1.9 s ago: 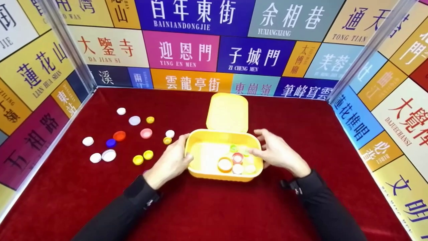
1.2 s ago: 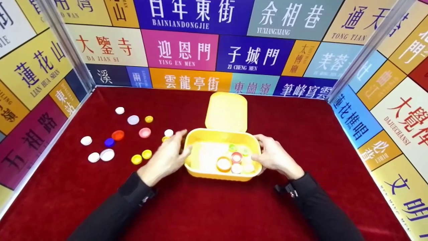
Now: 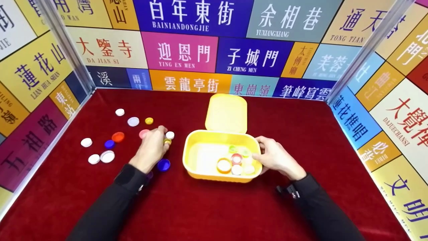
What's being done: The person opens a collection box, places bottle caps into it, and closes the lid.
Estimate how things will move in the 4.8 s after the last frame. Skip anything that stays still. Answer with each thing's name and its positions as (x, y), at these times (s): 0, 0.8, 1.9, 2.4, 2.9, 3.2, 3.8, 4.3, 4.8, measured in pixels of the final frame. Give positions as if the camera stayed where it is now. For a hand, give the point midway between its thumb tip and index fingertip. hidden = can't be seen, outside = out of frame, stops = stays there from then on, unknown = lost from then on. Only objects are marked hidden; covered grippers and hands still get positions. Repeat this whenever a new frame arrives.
small yellow bottle cap: (167, 142) (167, 142) (199, 152) (202, 163) stops
left hand: (171, 135) (173, 138) (207, 150) (206, 149) (198, 139) (186, 131) (180, 136) (179, 142) (181, 139)

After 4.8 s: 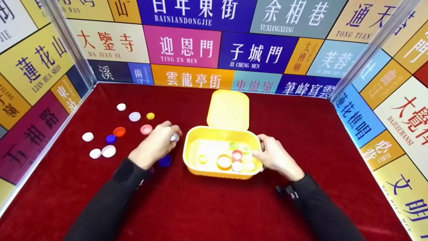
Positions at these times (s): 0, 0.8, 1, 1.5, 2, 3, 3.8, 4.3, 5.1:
white bottle cap: (175, 137) (196, 145) (198, 148) (197, 149) stops
pink bottle cap: (146, 129) (146, 129) (146, 129) (146, 129) (146, 129) hidden (163, 127) (190, 133) (213, 153)
left hand: (183, 135) (204, 143) (207, 145) (207, 146) (196, 133) (159, 127) (172, 123) (201, 131) (220, 149)

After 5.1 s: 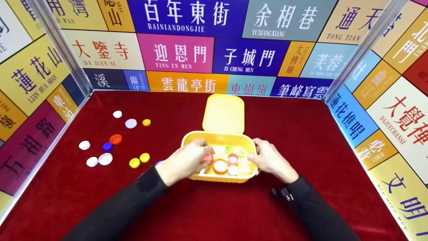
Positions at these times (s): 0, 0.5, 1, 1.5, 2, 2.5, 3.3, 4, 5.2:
large blue bottle cap: (159, 164) (159, 164) (159, 164) (159, 164) (160, 165) (161, 166) (163, 152) (190, 149) (196, 156)
left hand: (215, 154) (213, 154) (202, 150) (183, 142) (173, 159) (171, 164) (174, 149) (199, 147) (205, 151)

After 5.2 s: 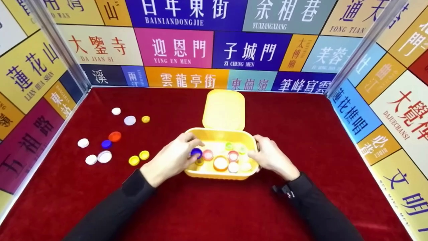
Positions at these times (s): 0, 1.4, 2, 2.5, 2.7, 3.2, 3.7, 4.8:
yellow bottle cap: (144, 155) (144, 155) (147, 155) (166, 145) (179, 145) (205, 159) (209, 167) (209, 167)
left hand: (205, 148) (157, 154) (156, 153) (176, 143) (189, 144) (213, 158) (213, 156) (195, 146)

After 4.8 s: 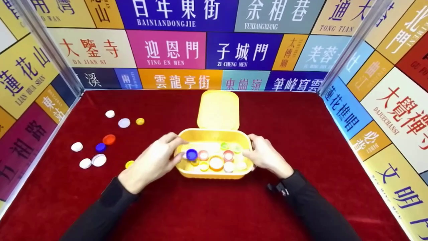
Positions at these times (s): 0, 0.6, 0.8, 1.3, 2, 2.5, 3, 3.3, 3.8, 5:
yellow bottle cap: (130, 164) (131, 164) (132, 165) (133, 165) (141, 157) (170, 142) (195, 149) (199, 148) hidden hidden
left hand: (190, 146) (156, 150) (148, 156) (141, 161) (152, 154) (180, 141) (202, 148) (204, 148) (202, 147) (178, 145)

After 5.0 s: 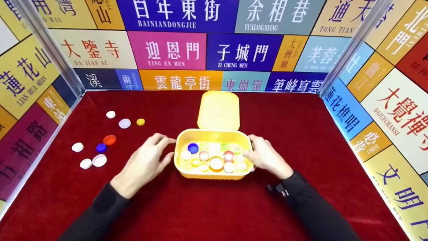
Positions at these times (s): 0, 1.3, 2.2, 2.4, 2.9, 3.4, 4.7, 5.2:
purple bottle cap: hidden (141, 173) (186, 146) stops
left hand: (178, 145) (151, 170) (194, 144) (199, 146) (198, 145) (201, 143) (162, 118) (154, 119)

